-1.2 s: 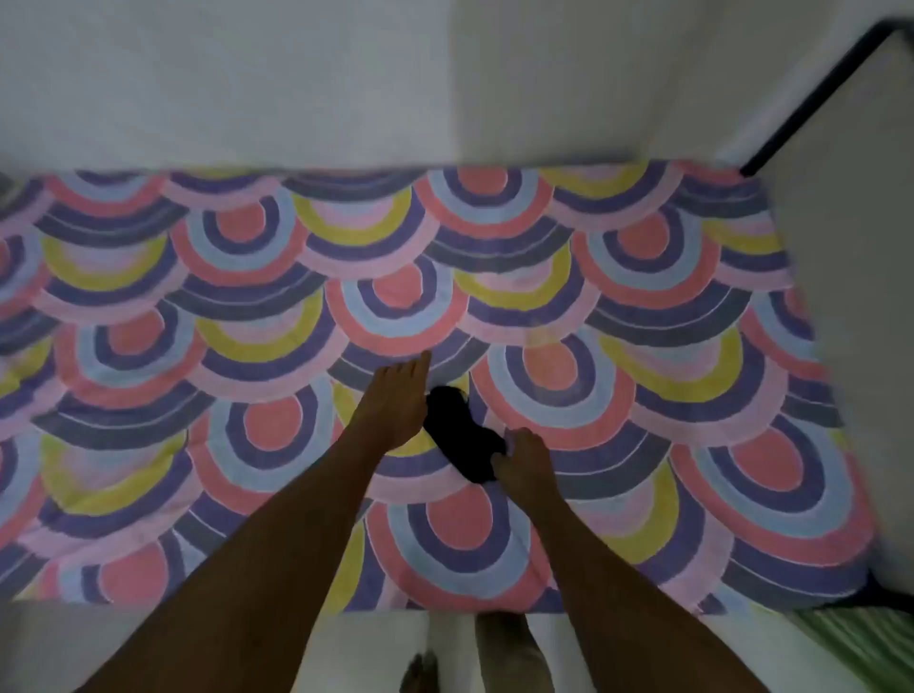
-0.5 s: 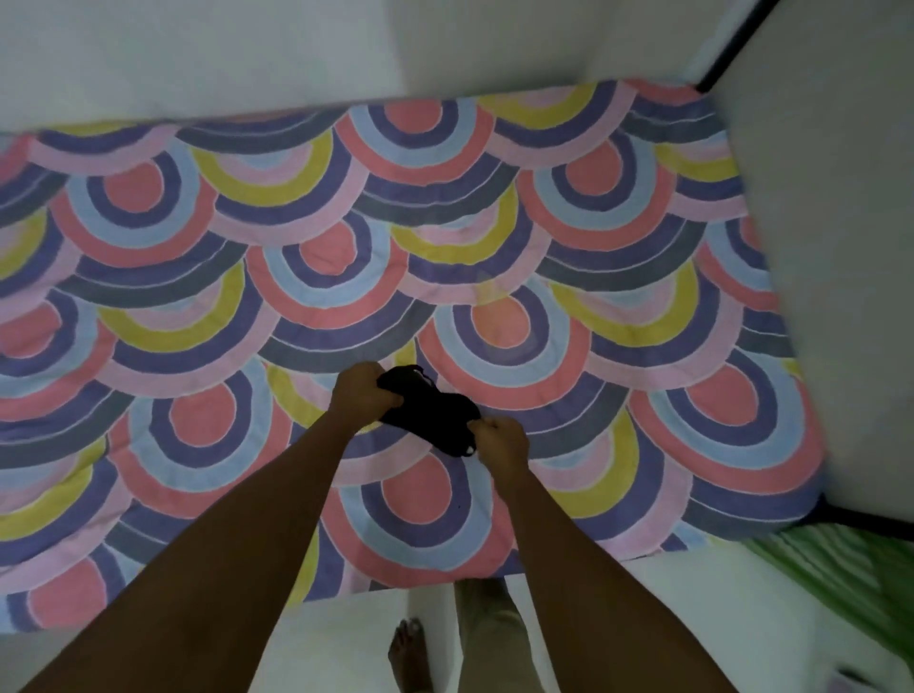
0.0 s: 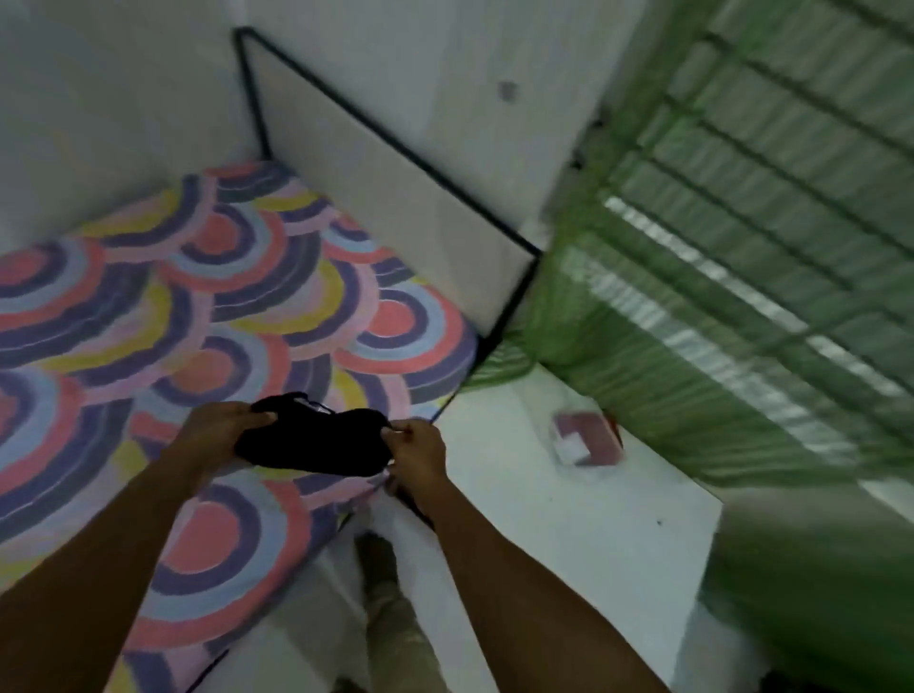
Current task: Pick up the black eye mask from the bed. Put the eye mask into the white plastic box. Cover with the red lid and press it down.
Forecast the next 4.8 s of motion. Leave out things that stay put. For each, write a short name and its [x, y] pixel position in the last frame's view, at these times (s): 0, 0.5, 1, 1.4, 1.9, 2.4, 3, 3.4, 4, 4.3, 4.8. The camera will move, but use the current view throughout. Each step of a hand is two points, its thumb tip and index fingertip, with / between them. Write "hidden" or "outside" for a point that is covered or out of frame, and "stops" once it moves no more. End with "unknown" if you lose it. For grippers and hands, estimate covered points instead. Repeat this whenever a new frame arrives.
black eye mask: [317, 437] [600, 452] [591, 442] [592, 439] [607, 493] [646, 475] [646, 475] [646, 475] hidden hidden hidden
white translucent plastic box: [578, 440] [578, 440] [578, 440] [578, 440] [600, 495] [628, 482] [628, 482] [628, 482] hidden hidden hidden
red plastic lid: [603, 433] [603, 433] [603, 433] [603, 433] [603, 433] [603, 433] [609, 462] [591, 517] [591, 495] [586, 511] [580, 510]
left hand: [271, 425]/[268, 426] [583, 419]/[572, 413] [578, 422]/[573, 420] [585, 402]/[577, 391] [551, 486]/[546, 474] [561, 431]/[540, 441] [578, 423]/[575, 430] [559, 485]/[553, 488] [554, 465]/[550, 471] [550, 480]/[544, 473] [568, 493]/[557, 466]
right hand: [387, 434]/[386, 436] [633, 483]/[628, 483] [609, 455]/[607, 455] [615, 458]/[630, 463] [626, 517]/[628, 498] [626, 463]/[635, 460] [649, 472]/[639, 480] [629, 532]/[632, 523] [633, 505]/[629, 497] [626, 519]/[628, 513] [597, 510]/[612, 492]

